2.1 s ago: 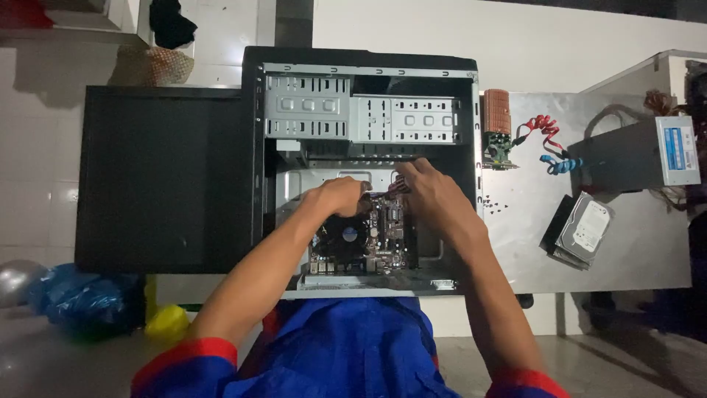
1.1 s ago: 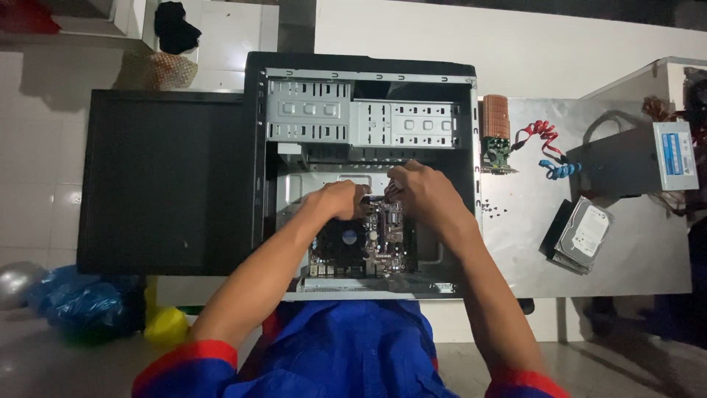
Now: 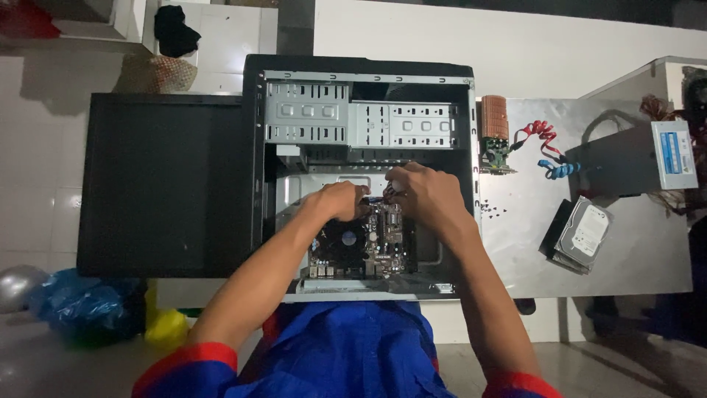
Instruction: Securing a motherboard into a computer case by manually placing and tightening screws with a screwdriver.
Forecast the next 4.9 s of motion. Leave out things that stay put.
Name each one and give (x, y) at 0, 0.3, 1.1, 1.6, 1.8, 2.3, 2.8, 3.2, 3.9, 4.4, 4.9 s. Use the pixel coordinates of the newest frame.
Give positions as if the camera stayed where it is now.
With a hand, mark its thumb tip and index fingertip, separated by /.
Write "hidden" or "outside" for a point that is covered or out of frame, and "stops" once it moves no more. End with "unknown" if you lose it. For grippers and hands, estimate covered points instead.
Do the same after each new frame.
red and white screwdriver: (390, 195) (390, 196) (394, 193) (397, 193) (432, 192) (556, 247) (488, 247) (484, 240) (487, 256) stops
left hand: (359, 212)/(355, 199) (360, 211)/(352, 200) (364, 212)/(364, 202) (372, 210)/(368, 201) (364, 220)/(362, 214) (381, 222)/(382, 202) stops
right hand: (398, 201)/(391, 180) (399, 202)/(390, 179) (400, 204)/(395, 183) (398, 202)/(400, 177) (440, 206)/(452, 178) (541, 251)/(542, 237) (476, 254)/(486, 244) (475, 244)/(481, 237) (506, 212)/(510, 209) (509, 211)/(512, 207) (496, 210)/(500, 207)

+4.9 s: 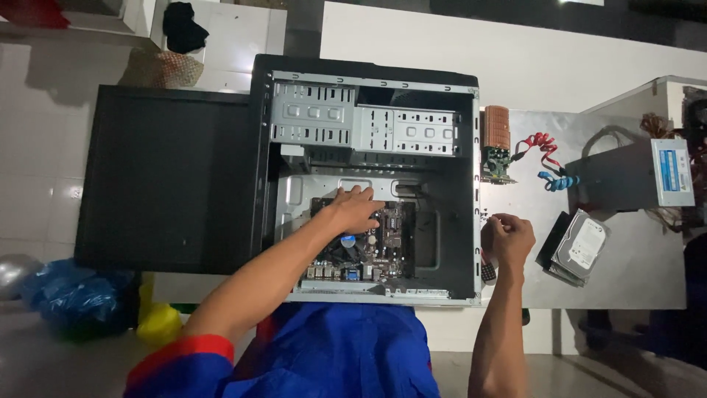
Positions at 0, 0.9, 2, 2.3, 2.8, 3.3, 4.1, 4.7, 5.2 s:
left hand: (377, 224)/(383, 207) (378, 224)/(383, 207) (377, 224)/(382, 206) (377, 224)/(382, 206) (377, 223)/(382, 206) (376, 223)/(381, 206) (413, 214)/(418, 194) (401, 192)/(409, 184) (396, 201)/(401, 191)
right hand: (494, 218)/(498, 215) (523, 199)/(529, 192) (506, 220)/(508, 216) (485, 221)/(490, 217) (481, 219)/(484, 217) (490, 216)/(492, 214) (427, 204)/(423, 208) (500, 216)/(504, 218) (486, 220)/(489, 217)

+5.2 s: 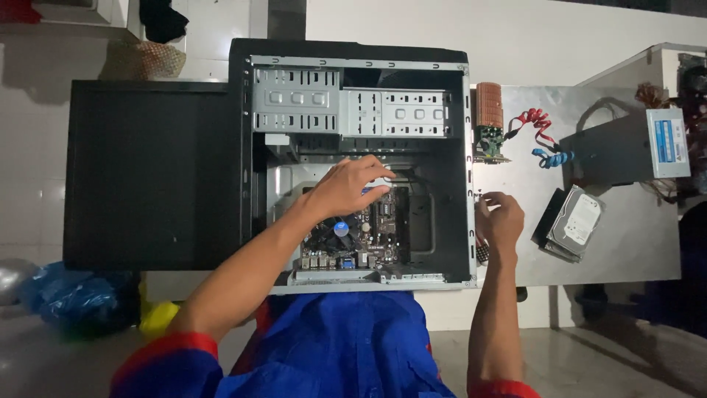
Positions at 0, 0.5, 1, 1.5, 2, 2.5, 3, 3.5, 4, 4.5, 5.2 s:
red and white screwdriver: (479, 245) (479, 245) (479, 245) (479, 245) (479, 245) (479, 245) (479, 245) (478, 241) (528, 239) (433, 224) (431, 210)
small metal screw: hidden hidden hidden (468, 181) (427, 184) (401, 178) (382, 160) (386, 162) (382, 165) (377, 179) (382, 170)
left hand: (388, 188)/(392, 177) (387, 185)/(391, 176) (387, 186)/(391, 177) (391, 181)/(400, 178) (395, 183)/(402, 169) (395, 180)/(402, 176) (381, 164)/(381, 157) (387, 163)/(386, 157) (378, 168)/(380, 162) (376, 177)/(378, 168) (381, 172)/(381, 162)
right hand: (481, 201)/(484, 198) (477, 200)/(477, 198) (478, 199)/(478, 198) (467, 182)/(472, 172) (426, 185)/(432, 173) (394, 179)/(404, 173) (502, 205)/(502, 210) (469, 243)/(479, 230) (522, 245)/(533, 224) (447, 237)/(461, 221) (441, 229)/(451, 215)

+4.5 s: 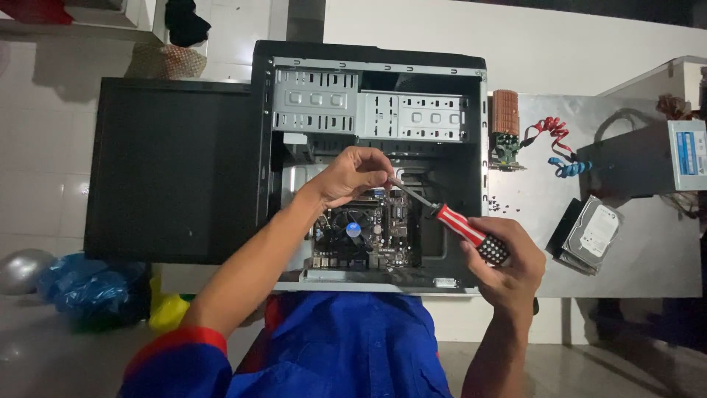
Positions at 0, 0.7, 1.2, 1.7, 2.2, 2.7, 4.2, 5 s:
red and white screwdriver: (451, 218) (450, 204) (451, 200) (447, 195) (454, 191) (463, 201) (443, 183) (442, 181)
small metal screw: (392, 179) (397, 170) (394, 161) (392, 154) (401, 154) hidden hidden hidden
left hand: (391, 177)/(393, 168) (396, 173)/(396, 163) (390, 160)/(394, 154) (387, 151)/(392, 145) (383, 139)/(398, 138) (385, 146)/(393, 145) (391, 149)/(396, 151) (391, 149)/(396, 150)
right hand: (461, 239)/(476, 223) (455, 231)/(466, 217) (453, 225)/(467, 210) (445, 219)/(463, 204) (452, 216)/(468, 202) (460, 218)/(465, 200) (448, 191)/(450, 174) (444, 186)/(447, 172)

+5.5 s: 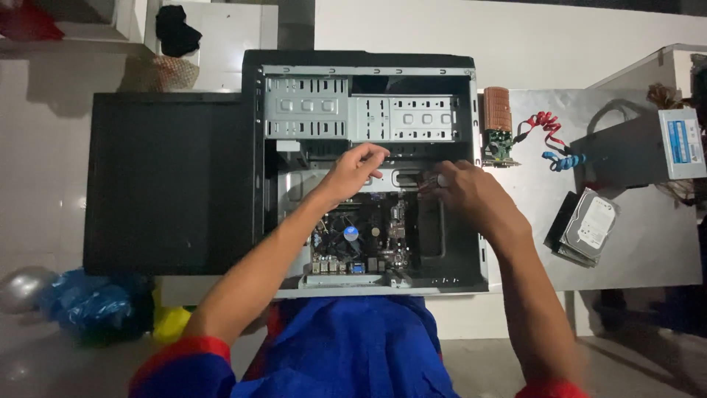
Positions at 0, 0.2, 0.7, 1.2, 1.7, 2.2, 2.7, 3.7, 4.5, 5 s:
left hand: (382, 151)/(388, 152) (384, 157)/(387, 155) (431, 204)/(432, 166) (449, 204)/(448, 168) (446, 200)/(445, 165) (449, 194)/(449, 164) (445, 201)/(444, 171) (435, 197)/(440, 167) (417, 189)/(417, 165) (413, 186)/(413, 162)
right hand: (432, 190)/(437, 174) (437, 185)/(441, 167) (429, 187)/(445, 180) (445, 179)/(446, 175) (446, 180)/(449, 175) (437, 186)/(447, 181) (442, 184)/(451, 180) (440, 186)/(440, 183) (446, 185)/(440, 175) (440, 186)/(433, 173)

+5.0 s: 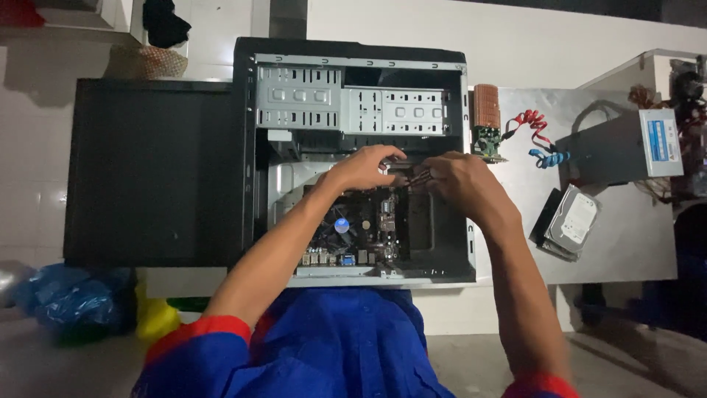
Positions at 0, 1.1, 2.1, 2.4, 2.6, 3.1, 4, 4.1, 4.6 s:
red and white screwdriver: (420, 178) (437, 172) (515, 227) (509, 209) (509, 208) (496, 212) (492, 243) (493, 243) (486, 241)
left hand: (404, 179)/(405, 155) (385, 196)/(386, 191) (337, 179)/(344, 163) (329, 162)/(334, 150) stops
right hand: (431, 179)/(424, 165) (454, 180)/(459, 150) (506, 220)/(515, 222) (503, 206)/(507, 202) (503, 205)/(504, 201) (489, 207)/(491, 204) (500, 208)/(501, 209) (510, 211)/(509, 212) (513, 209)/(507, 212)

